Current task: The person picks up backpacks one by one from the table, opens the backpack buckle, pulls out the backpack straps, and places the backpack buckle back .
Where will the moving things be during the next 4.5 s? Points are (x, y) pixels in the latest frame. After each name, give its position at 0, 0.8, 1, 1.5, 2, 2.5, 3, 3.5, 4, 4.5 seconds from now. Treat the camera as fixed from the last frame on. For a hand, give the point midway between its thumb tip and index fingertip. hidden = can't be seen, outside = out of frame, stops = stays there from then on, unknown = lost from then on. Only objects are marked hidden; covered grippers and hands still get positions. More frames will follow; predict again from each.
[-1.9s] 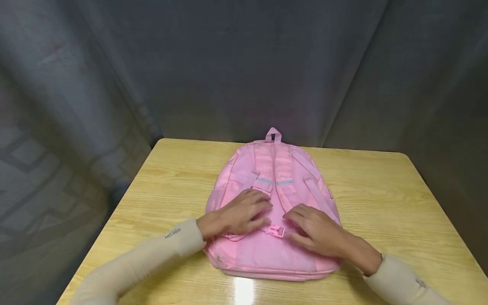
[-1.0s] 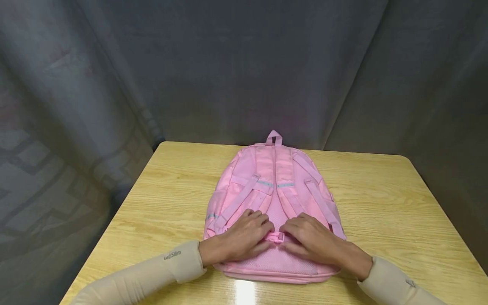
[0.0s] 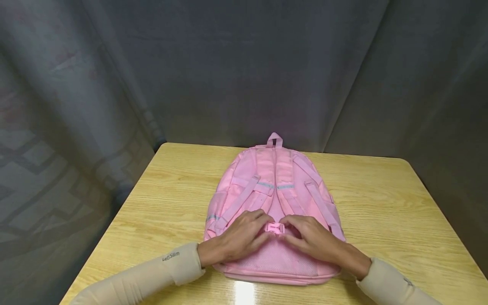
pink buckle socket half: (271, 227) (272, 228) (272, 228) (272, 227) (270, 227) (270, 227) (269, 225) (273, 230) (275, 238) (275, 241)
left hand: (278, 232) (278, 232) (278, 232) (276, 232) (275, 231) (275, 230) (273, 229) (278, 233) (281, 240) (280, 244)

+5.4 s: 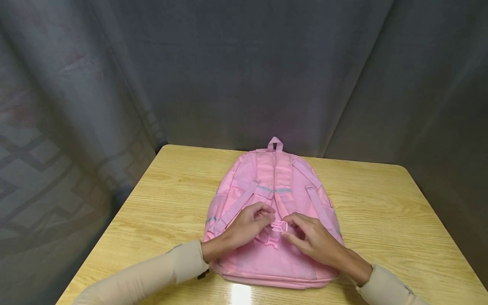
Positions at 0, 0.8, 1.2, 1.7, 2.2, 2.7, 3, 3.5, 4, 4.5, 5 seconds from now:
left hand: (278, 217) (281, 231) stops

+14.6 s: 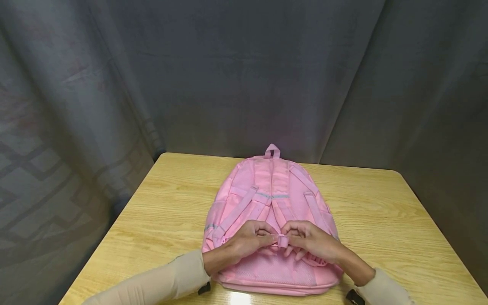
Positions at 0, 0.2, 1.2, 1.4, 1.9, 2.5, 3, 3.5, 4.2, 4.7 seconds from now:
right hand: (287, 243) (287, 243) (290, 247) (289, 247) (288, 246) (288, 247) (288, 245) (287, 247) (290, 254) (288, 256)

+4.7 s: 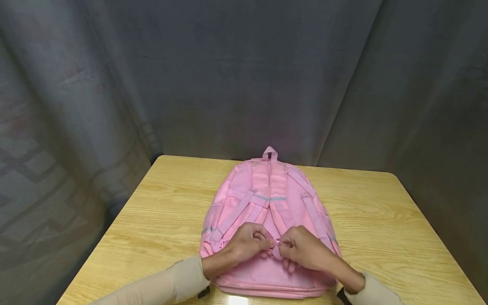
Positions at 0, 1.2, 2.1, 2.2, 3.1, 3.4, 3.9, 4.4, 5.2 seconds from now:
right hand: (286, 259) (287, 251) (285, 251) (284, 252) (285, 248) (287, 250) (289, 255) (288, 252) (289, 245)

